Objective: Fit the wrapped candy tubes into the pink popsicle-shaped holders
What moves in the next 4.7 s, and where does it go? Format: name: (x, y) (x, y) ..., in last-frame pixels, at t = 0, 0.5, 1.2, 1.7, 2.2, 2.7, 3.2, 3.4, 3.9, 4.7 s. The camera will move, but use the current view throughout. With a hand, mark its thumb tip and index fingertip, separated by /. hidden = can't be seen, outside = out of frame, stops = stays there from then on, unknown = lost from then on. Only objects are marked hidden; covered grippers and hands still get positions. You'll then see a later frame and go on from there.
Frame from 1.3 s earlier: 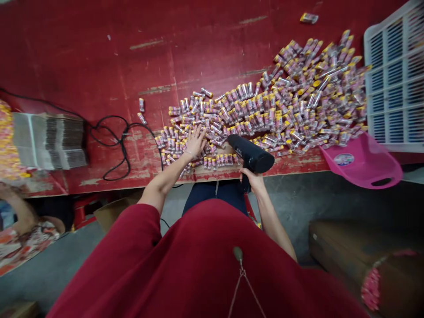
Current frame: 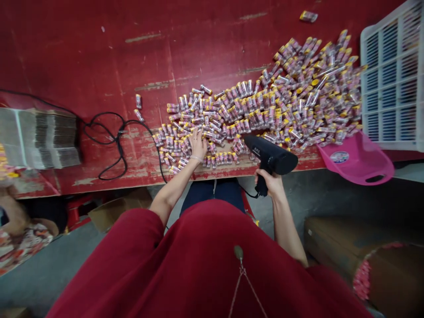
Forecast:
black hair dryer: (269, 156) (268, 153) (238, 143) (275, 152) (289, 145) (283, 115) (277, 95) (281, 99) (305, 91) (292, 78)
left hand: (204, 140)/(202, 128) (222, 140)/(227, 130) (197, 140)/(193, 129) (198, 150)/(193, 141) (198, 146)/(193, 137) (195, 147)/(190, 139) (204, 113)/(203, 107) (223, 87)/(224, 84) (230, 97)/(235, 91) (231, 96)/(236, 88)
right hand: (255, 170)/(258, 171) (252, 166)/(254, 169) (228, 157)/(231, 161) (258, 164)/(260, 169) (269, 158)/(270, 161) (264, 131)/(265, 133) (262, 112)/(264, 117) (267, 117)/(267, 123) (286, 106)/(284, 115) (277, 95)/(279, 103)

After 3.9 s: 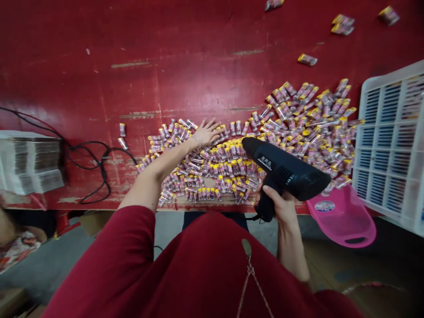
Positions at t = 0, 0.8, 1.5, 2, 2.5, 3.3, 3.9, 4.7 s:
black hair dryer: (284, 172) (271, 158) (249, 141) (232, 146) (280, 136) (238, 143) (266, 158) (293, 155)
left hand: (219, 136)/(225, 129) (220, 135)/(227, 125) (200, 128)/(200, 117) (187, 125)/(184, 113) (211, 139)/(215, 130) (189, 128)/(187, 119) (169, 139)/(169, 129) (172, 141)/(170, 130)
right hand: (262, 185)/(261, 188) (253, 174)/(256, 177) (240, 159)/(243, 161) (227, 166)/(232, 171) (263, 152)/(261, 153) (231, 162)/(234, 164) (245, 179)/(250, 177) (273, 174)/(277, 173)

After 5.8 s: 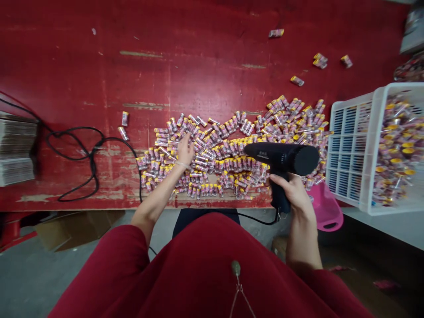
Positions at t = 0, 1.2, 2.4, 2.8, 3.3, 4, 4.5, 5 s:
black hair dryer: (282, 159) (269, 160) (321, 183) (331, 189) (304, 167) (291, 146) (297, 150) (332, 169)
pile of wrapped candy tubes: (222, 153) (229, 153) (229, 151) (231, 148) (232, 149) (235, 148) (236, 148) (232, 146)
left hand: (194, 142)/(192, 131) (214, 128)/(212, 118) (243, 149)/(257, 147) (259, 142)/(268, 138) (254, 124)/(251, 123) (226, 118)/(225, 120) (228, 123)/(227, 118) (253, 145)/(262, 137)
right hand: (269, 176)/(273, 176) (254, 169)/(253, 175) (295, 189)/(293, 189) (306, 192)/(301, 190) (286, 173)/(282, 177) (279, 156)/(273, 159) (283, 163)/(281, 166) (312, 173)/(308, 175)

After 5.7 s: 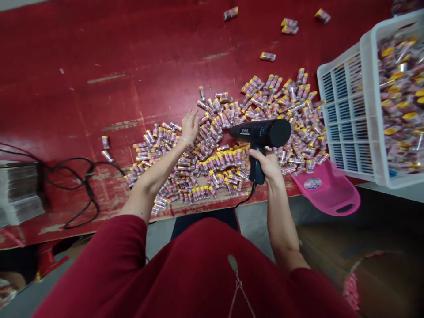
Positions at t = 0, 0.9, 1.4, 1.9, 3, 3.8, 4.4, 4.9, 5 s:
black hair dryer: (260, 134) (282, 146) (245, 141) (237, 146) (228, 160) (298, 150) (328, 143) (289, 133) (282, 134)
pile of wrapped candy tubes: (217, 141) (214, 141) (214, 142) (214, 143) (209, 146) (208, 149) (223, 139) (230, 139) (230, 139)
left hand: (199, 116)/(199, 108) (225, 132)/(230, 122) unknown
right hand: (248, 150)/(250, 154) (262, 158)/(261, 163) (234, 155)/(238, 159) (229, 162)/(234, 166) (219, 176)/(225, 178) (281, 164)/(282, 165) (311, 155)/(304, 161) (278, 147)/(276, 153) (273, 148)/(272, 154)

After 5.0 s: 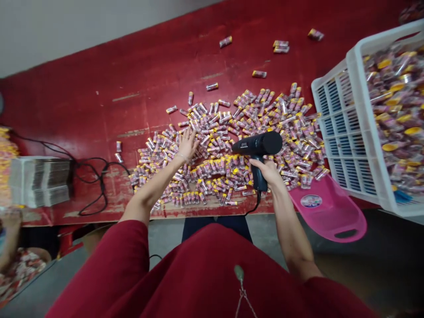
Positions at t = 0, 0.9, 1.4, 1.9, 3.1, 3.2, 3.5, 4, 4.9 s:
black hair dryer: (258, 147) (223, 135) (237, 138) (266, 116) (260, 149) (247, 146) (235, 142) (203, 158) (262, 204)
pile of wrapped candy tubes: (221, 148) (209, 153) (208, 153) (207, 154) (205, 153) (204, 153) (204, 151) (201, 152) (211, 152)
left hand: (199, 141)/(196, 130) (176, 163)/(175, 156) (173, 173)/(172, 164) (172, 178)/(171, 170) (173, 180)/(173, 174) (174, 177)/(173, 172) (173, 173)/(173, 168) (170, 175)/(170, 171) (188, 175)/(188, 168)
right hand: (248, 159)/(250, 165) (221, 149)/(224, 155) (230, 153)/(237, 156) (248, 135)/(255, 136) (253, 171)/(264, 169) (242, 168)/(254, 166) (231, 164)/(243, 161) (204, 178)/(214, 177) (252, 222)/(253, 221)

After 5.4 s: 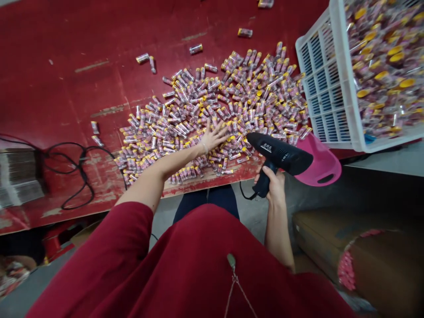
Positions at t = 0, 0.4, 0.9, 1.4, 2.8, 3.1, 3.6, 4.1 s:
black hair dryer: (278, 155) (257, 154) (240, 141) (225, 134) (235, 153) (234, 158) (220, 153) (209, 141)
left hand: (220, 142)/(231, 136) (213, 128)/(209, 110) (174, 150)/(169, 142) (171, 155)/(167, 148) (196, 152)/(191, 140) (197, 143)/(201, 135) (171, 148)/(162, 138) (168, 162)/(158, 155)
right hand: (263, 165)/(261, 169) (244, 166)/(243, 170) (229, 154)/(230, 160) (213, 151)/(218, 154) (224, 168)/(228, 171) (224, 173)/(227, 177) (210, 168)/(215, 172) (202, 158)/(206, 161)

